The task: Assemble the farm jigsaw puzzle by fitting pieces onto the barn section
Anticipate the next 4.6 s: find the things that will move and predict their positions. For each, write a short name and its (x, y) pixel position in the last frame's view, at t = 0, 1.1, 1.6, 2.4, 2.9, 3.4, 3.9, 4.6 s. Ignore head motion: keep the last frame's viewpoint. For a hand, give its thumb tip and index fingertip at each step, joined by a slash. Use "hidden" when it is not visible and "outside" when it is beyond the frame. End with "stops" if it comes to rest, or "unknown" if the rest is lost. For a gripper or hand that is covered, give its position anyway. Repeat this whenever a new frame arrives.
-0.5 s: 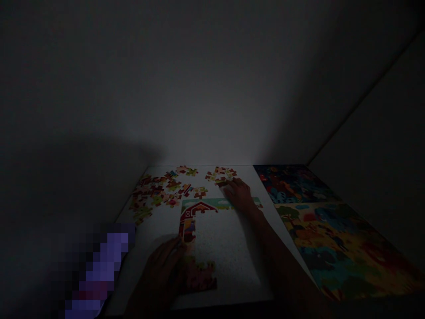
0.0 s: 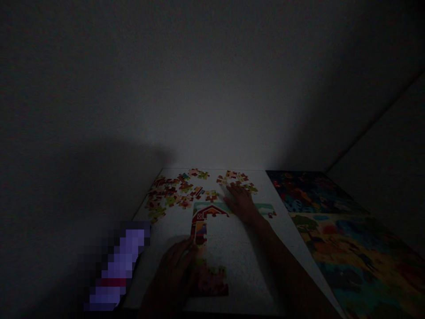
striped red and orange puzzle piece: (197, 192) (197, 192) (197, 192) (200, 186) (212, 186) stops
left hand: (192, 267)/(197, 248) (191, 266)/(197, 247) (191, 268)/(198, 248) (208, 202)/(207, 193) (214, 199)/(217, 195) (214, 199)/(218, 198) (210, 195)/(213, 194) (210, 196)/(213, 194)
right hand: (225, 199)/(225, 188) (237, 193)/(233, 187) (235, 194)/(232, 188) (233, 195)/(232, 188) (237, 192)/(235, 189) (227, 182)/(226, 178) (223, 183)/(224, 177) (224, 184)/(228, 178)

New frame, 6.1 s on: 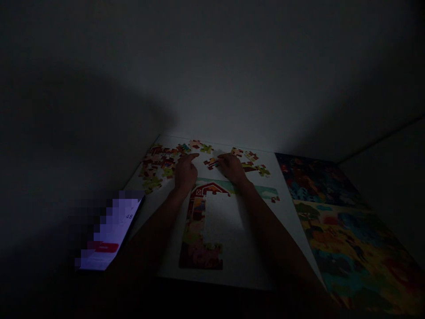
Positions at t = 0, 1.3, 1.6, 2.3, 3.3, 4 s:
left hand: (190, 167)/(199, 155) (212, 175)/(216, 171) (219, 179)/(222, 173) (221, 181)/(223, 178) (216, 178)/(220, 172) (219, 170)/(218, 169)
right hand: (219, 160)/(217, 158) (252, 158)/(253, 156) unknown

